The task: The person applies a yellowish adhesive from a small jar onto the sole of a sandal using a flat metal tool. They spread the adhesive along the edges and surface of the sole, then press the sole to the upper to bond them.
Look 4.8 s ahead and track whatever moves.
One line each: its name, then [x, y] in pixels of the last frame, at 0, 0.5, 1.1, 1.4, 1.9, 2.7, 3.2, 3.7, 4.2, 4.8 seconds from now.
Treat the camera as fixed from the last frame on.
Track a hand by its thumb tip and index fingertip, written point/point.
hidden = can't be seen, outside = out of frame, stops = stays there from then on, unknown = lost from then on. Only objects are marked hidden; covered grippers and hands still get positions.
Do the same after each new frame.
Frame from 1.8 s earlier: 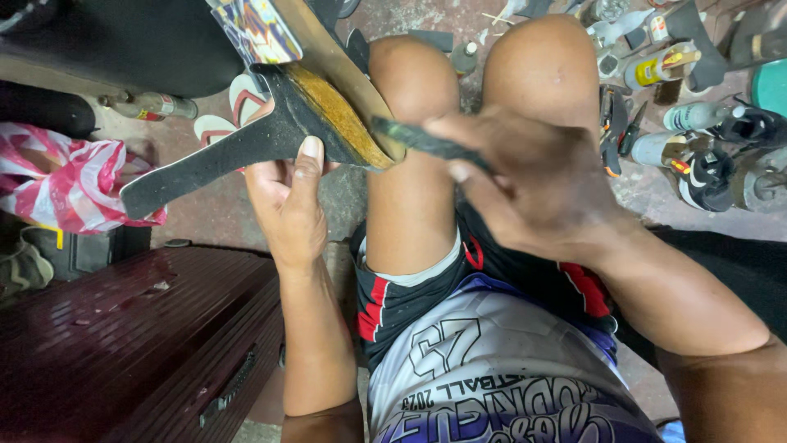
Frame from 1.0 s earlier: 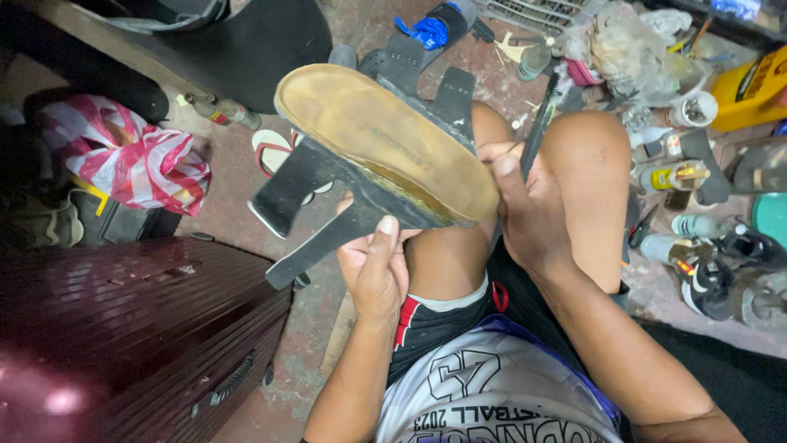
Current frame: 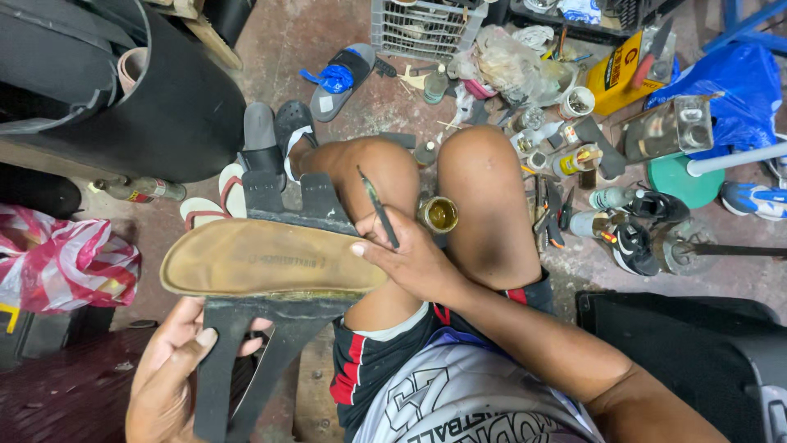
tan cork sandal with black straps: [273, 258] [262, 269] [258, 267] [249, 268] [273, 243] [289, 239] [276, 244] stops
flat black glue spreader: [379, 209] [450, 178] [464, 212] [446, 212] [478, 205] [341, 268] [312, 277] [364, 258] [300, 257] [317, 271]
left hand: [206, 330]/[223, 285] [220, 328]/[213, 300] [225, 314]/[209, 297] [217, 319]/[202, 312] [242, 275]/[239, 278] [265, 246]/[265, 247] [249, 250]/[251, 251] stops
right hand: [356, 250]/[363, 232] [470, 202]/[465, 203] [459, 220]/[466, 203] [445, 217]/[447, 210] [489, 196]/[482, 193] [355, 280]/[349, 264] [335, 283]/[322, 270] [364, 259]/[371, 249] [303, 255]/[314, 256] [313, 280]/[314, 265]

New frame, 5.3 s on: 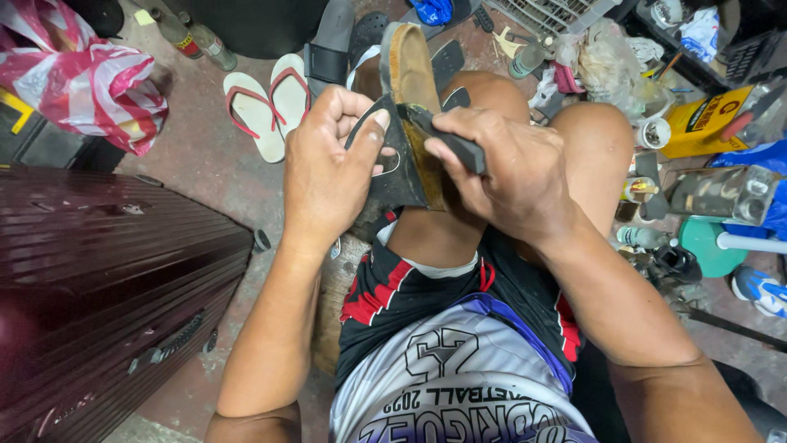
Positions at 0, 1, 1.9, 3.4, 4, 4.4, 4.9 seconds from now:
flat black glue spreader: [445, 137] [604, 159] [585, 181] [485, 138] [464, 155] [454, 174] [455, 164]
left hand: [382, 114]/[377, 115] [370, 123]/[372, 119] [360, 126]/[363, 125] [396, 126]/[392, 120] stops
right hand: [433, 144]/[451, 115] [609, 171]/[610, 147] [604, 179]/[588, 174] [464, 147]/[475, 114] [447, 163]/[461, 135] [433, 173]/[445, 150] [441, 167]/[453, 146]

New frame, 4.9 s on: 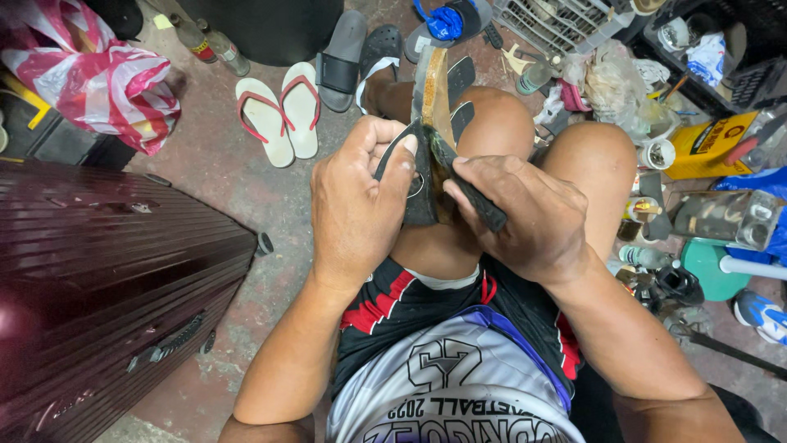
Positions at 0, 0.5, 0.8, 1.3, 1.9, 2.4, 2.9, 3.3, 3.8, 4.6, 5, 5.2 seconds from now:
tan cork sandal with black straps: [432, 128] [436, 130] [436, 132] [432, 128] [427, 133] [415, 137] [401, 145] [399, 148] [406, 149] [391, 156] [385, 160] [381, 162]
flat black glue spreader: [467, 182] [473, 177] [481, 183] [471, 181] [495, 174] [618, 177] [562, 201] [591, 185] [526, 226] [411, 210] [404, 204] [405, 203]
left hand: [410, 141]/[405, 138] [409, 143]/[408, 142] [408, 143]/[407, 142] [405, 141]/[405, 139] [401, 140]/[401, 138] [369, 144]/[373, 142] [347, 156]/[352, 160] [344, 160]/[352, 162] [348, 169]/[362, 161] [326, 179]/[337, 167] [320, 184]/[330, 175] [317, 185]/[325, 177]
right hand: [454, 184]/[467, 165] [462, 185]/[476, 166] [465, 186]/[481, 166] [454, 184]/[468, 164] [473, 177]/[497, 156] [616, 182]/[609, 156] [555, 203]/[561, 193] [606, 179]/[598, 175] [550, 235]/[546, 218] [430, 248]/[435, 215] [429, 244]/[427, 212] [431, 240]/[425, 208]

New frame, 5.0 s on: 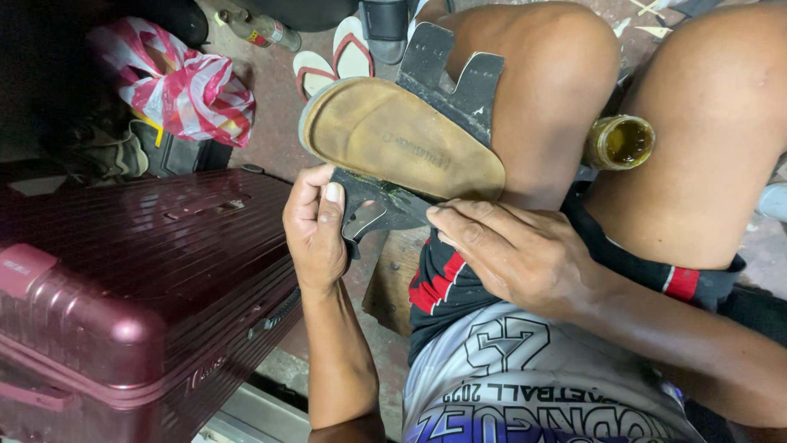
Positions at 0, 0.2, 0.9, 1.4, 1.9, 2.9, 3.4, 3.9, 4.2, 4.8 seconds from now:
flat black glue spreader: [413, 203] [414, 203] [391, 197] [390, 202] [371, 198] [380, 201] [688, 128] [716, 129] [729, 129] [447, 198]
left hand: [334, 186]/[346, 172] [334, 186]/[344, 173] [337, 190]/[346, 176] [342, 193]/[350, 179] [345, 197]/[351, 182] [344, 198]/[352, 183] [338, 197]/[338, 180] [336, 197]/[336, 185] [336, 193]/[344, 178] [342, 193]/[352, 179]
right hand: [451, 243]/[439, 211] [452, 239]/[436, 207] [449, 239]/[417, 205] [451, 253]/[414, 211] [438, 254]/[400, 213] [438, 245]/[409, 211] [682, 171]/[667, 135] [665, 151]/[659, 143] [762, 120]/[725, 113] [468, 213]/[462, 185]

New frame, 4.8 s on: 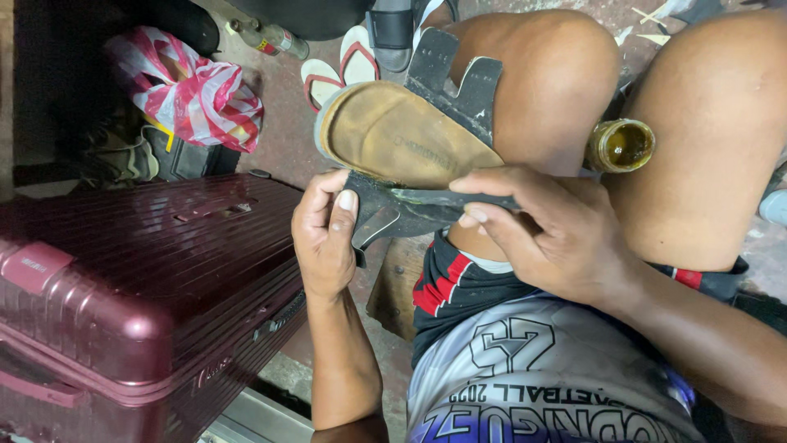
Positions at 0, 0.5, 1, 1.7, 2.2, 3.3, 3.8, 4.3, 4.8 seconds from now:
tan cork sandal with black straps: [409, 140] [409, 138] [409, 136] [411, 138] [409, 139] [409, 138] [407, 144] [390, 140] [388, 143]
flat black glue spreader: [453, 198] [417, 194] [410, 193] [387, 193] [394, 199] [412, 203] [434, 208] [755, 136] [679, 125]
left hand: [349, 194]/[359, 181] [350, 196]/[359, 180] [350, 195]/[361, 182] [352, 194]/[360, 180] [353, 196]/[360, 179] [352, 197]/[358, 181] [349, 193]/[355, 178] [339, 186]/[346, 189] [338, 196]/[344, 175]
right hand: [473, 212]/[468, 184] [445, 212]/[437, 184] [443, 209]/[434, 180] [434, 222]/[424, 196] [451, 242]/[415, 211] [451, 232]/[434, 196] [493, 231]/[468, 201] [769, 152]/[779, 124] [702, 128]/[712, 103]

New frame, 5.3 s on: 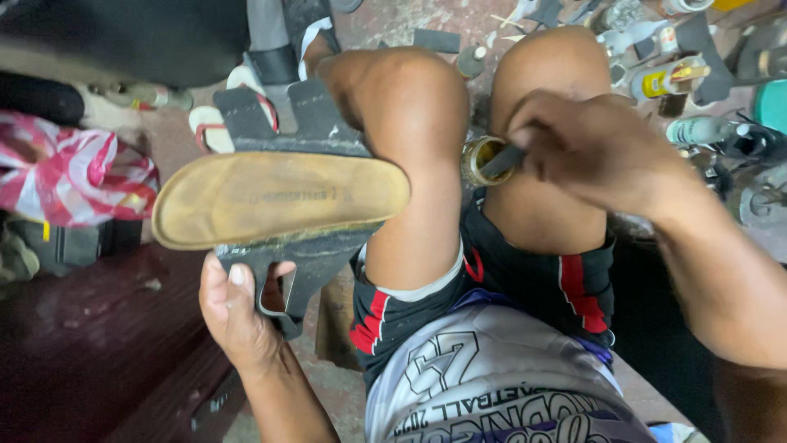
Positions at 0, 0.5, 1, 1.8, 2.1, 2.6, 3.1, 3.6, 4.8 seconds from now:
tan cork sandal with black straps: [280, 199] [282, 188] [284, 187] [294, 191] [294, 193] [295, 192] [286, 200] [281, 195] [294, 176]
flat black glue spreader: [504, 161] [682, 143] [463, 241] [350, 245] [335, 249] [343, 248] [583, 183] [500, 158] [349, 242]
left hand: [235, 267]/[245, 245] [239, 255]/[248, 255] [248, 258]/[257, 257] [260, 264]/[263, 261] [261, 266]/[265, 263] [262, 265]/[265, 260] [250, 266]/[248, 244] [245, 259]/[244, 235] [248, 247]/[256, 236]
right hand: [529, 141]/[524, 143] [741, 138]/[699, 130] [503, 243]/[491, 220] [406, 262]/[367, 250] [391, 267]/[351, 254] [411, 270]/[365, 253] [587, 197]/[580, 177] [510, 162]/[511, 153] [410, 255]/[381, 242]

